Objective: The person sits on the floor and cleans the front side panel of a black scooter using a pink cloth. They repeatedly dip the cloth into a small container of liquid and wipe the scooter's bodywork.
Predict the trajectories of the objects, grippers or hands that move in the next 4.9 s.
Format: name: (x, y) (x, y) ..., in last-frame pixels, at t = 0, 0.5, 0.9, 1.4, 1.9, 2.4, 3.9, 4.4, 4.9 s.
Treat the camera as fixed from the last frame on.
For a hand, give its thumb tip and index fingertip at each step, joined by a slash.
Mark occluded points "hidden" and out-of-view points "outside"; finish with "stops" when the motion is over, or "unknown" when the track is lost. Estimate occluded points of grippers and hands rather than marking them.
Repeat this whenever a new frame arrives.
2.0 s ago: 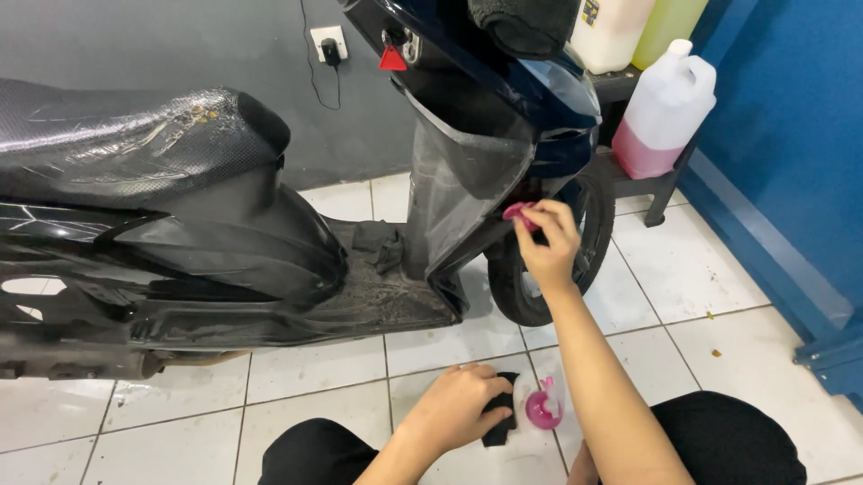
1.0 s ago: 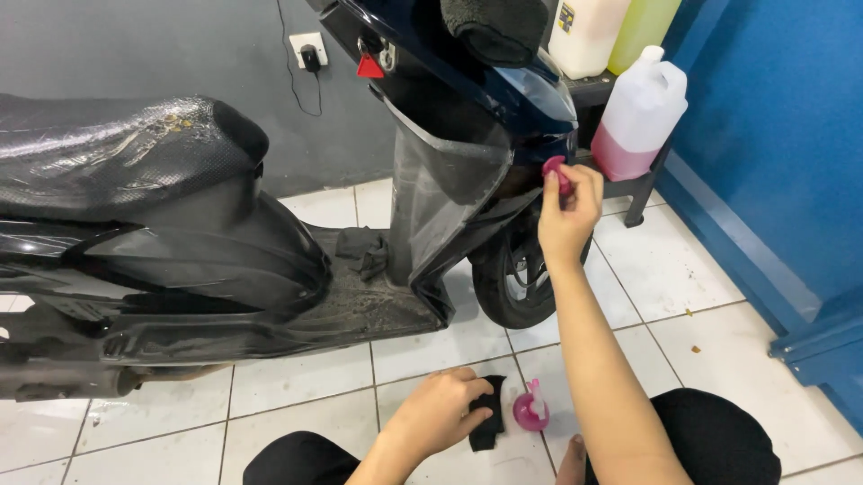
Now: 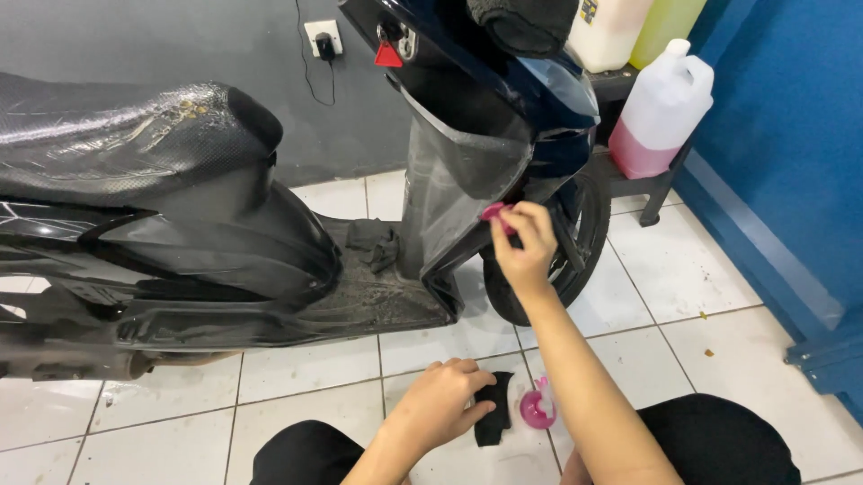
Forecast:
pink cloth: (498, 214) (538, 216) (531, 220) (474, 250) (465, 261) (501, 241) (429, 285) (454, 300) (468, 311)
right hand: (497, 216)/(502, 216) (538, 216)/(541, 215) (535, 218)/(536, 220) (472, 253)/(476, 253) (465, 261)/(467, 261) (499, 244)/(504, 243) (428, 289)/(428, 281) (453, 303)/(452, 297) (465, 303)/(462, 307)

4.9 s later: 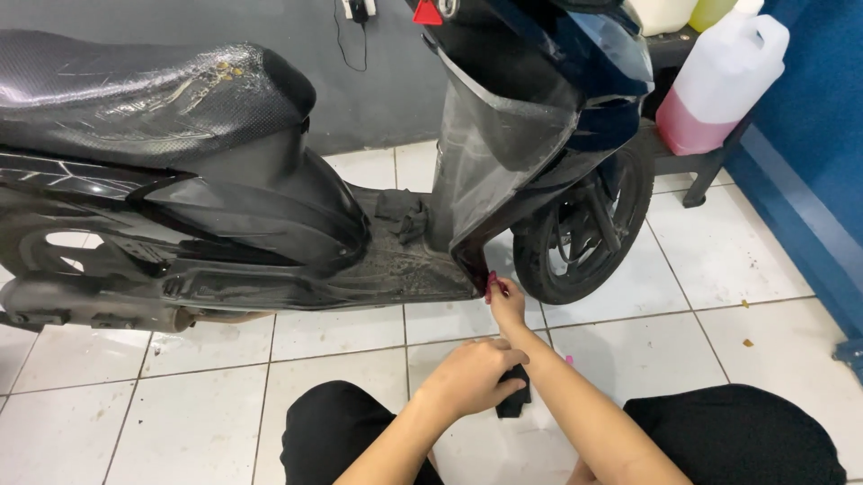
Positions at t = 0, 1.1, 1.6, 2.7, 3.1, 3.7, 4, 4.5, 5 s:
pink cloth: (494, 286) (575, 175) (544, 36) (566, 26) (543, 42) (550, 34) (537, 18) (536, 6) (547, 12)
right hand: (492, 278)/(488, 282) (571, 175)/(575, 171) (544, 34)/(545, 28) (572, 21)/(565, 12) (546, 39)/(542, 30) (556, 33)/(549, 20) (561, 26)/(543, 10) (536, 18)/outside (557, 17)/(551, 6)

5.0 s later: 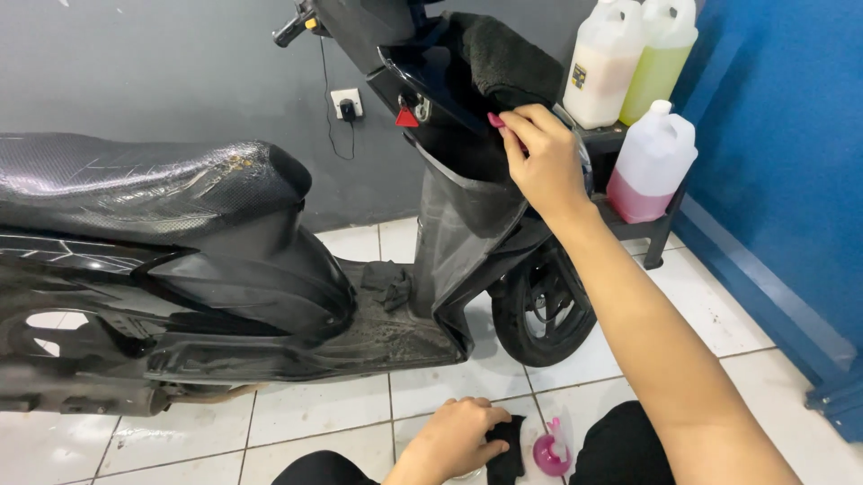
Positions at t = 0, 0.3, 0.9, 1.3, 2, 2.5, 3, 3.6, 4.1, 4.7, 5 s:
pink cloth: (496, 120) (503, 126) (504, 137) (491, 135) (518, 141) (523, 153) (528, 160) (539, 153) (528, 155) (535, 160) (540, 157)
right hand: (504, 123)/(498, 116) (508, 127)/(501, 117) (514, 137)/(507, 132) (504, 136)/(497, 132) (530, 144)/(524, 139) (533, 156)/(527, 150) (538, 163)/(530, 157) (544, 158)/(537, 151) (538, 158)/(531, 152) (543, 164)/(534, 160) (545, 161)/(537, 155)

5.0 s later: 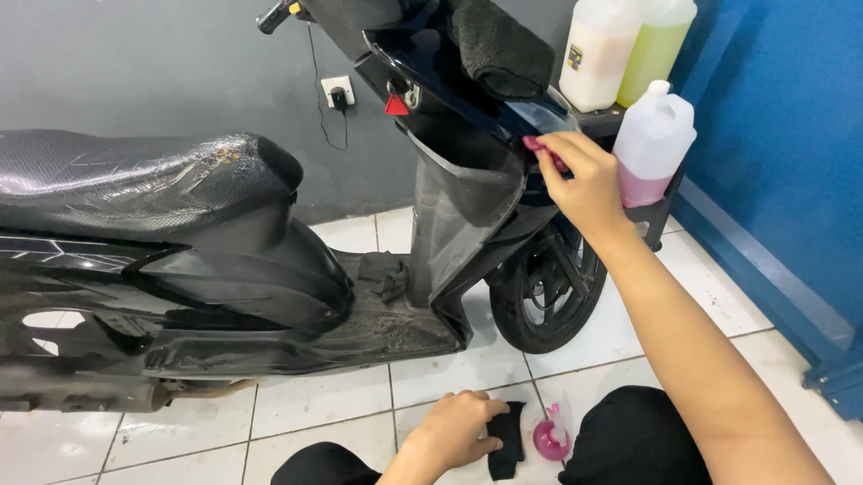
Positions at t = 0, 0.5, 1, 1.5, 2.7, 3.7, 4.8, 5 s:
pink cloth: (534, 143) (533, 151) (533, 151) (516, 140) (527, 155) (503, 130) (443, 102) (443, 89)
left hand: (498, 445)/(505, 410) (497, 444)/(506, 408) (496, 443)/(506, 409) (497, 447)/(507, 411) (498, 446)/(507, 410) (496, 448)/(507, 412) (488, 429)/(513, 419) (496, 436)/(515, 429)
right hand: (540, 147)/(531, 141) (543, 154)/(537, 147) (541, 156)/(534, 146) (526, 144)/(517, 136) (533, 160)/(526, 152) (517, 132)/(506, 124) (460, 106)/(448, 95) (460, 97)/(449, 82)

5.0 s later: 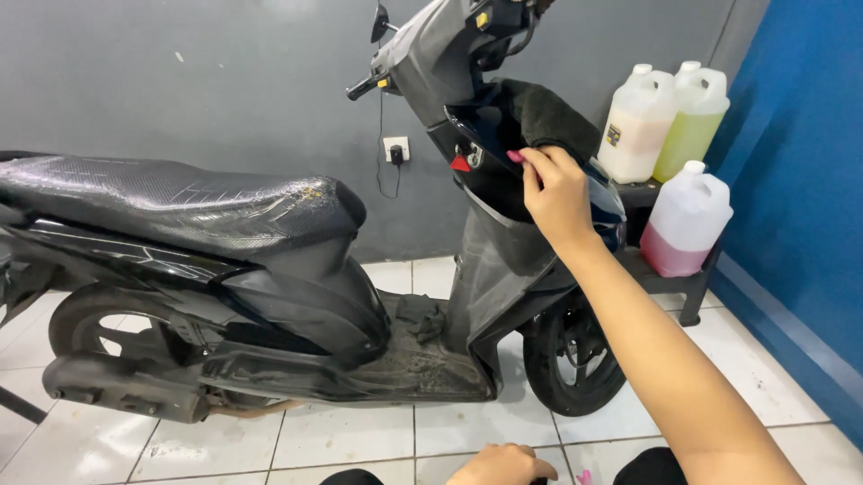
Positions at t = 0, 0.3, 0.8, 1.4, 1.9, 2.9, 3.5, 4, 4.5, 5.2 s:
pink cloth: (515, 156) (512, 159) (486, 134) (455, 114) (470, 106) (495, 144) (495, 154) (511, 163) (524, 172) (533, 177)
left hand: outside/(553, 483) outside outside outside outside outside (537, 480)/(511, 480) outside outside outside
right hand: (529, 164)/(521, 152) (525, 164)/(517, 154) (500, 139)/(491, 133) (469, 115)/(459, 112) (485, 107)/(471, 106) (509, 146)/(497, 143) (513, 158)/(503, 155) (522, 164)/(512, 160) (540, 174)/(529, 169) (548, 180)/(538, 174)

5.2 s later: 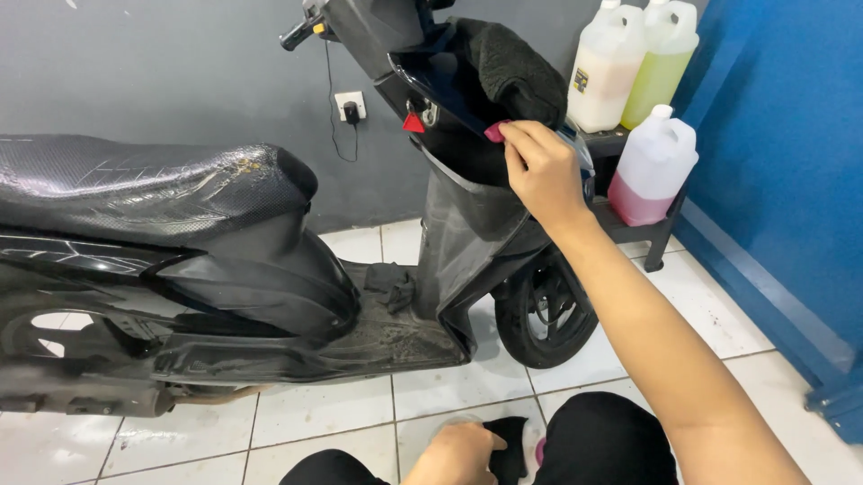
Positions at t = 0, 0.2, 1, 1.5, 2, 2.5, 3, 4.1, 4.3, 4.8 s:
pink cloth: (495, 132) (518, 136) (535, 151) (542, 177) (553, 176) (558, 198) (551, 213) (528, 242) (532, 236) (526, 250)
right hand: (512, 135)/(500, 128) (530, 138)/(522, 130) (550, 157)/(540, 148) (553, 182)/(546, 172) (563, 182)/(557, 172) (567, 200)/(562, 194) (560, 216)/(553, 207) (536, 245)/(532, 239) (540, 240)/(537, 234) (532, 251)/(531, 247)

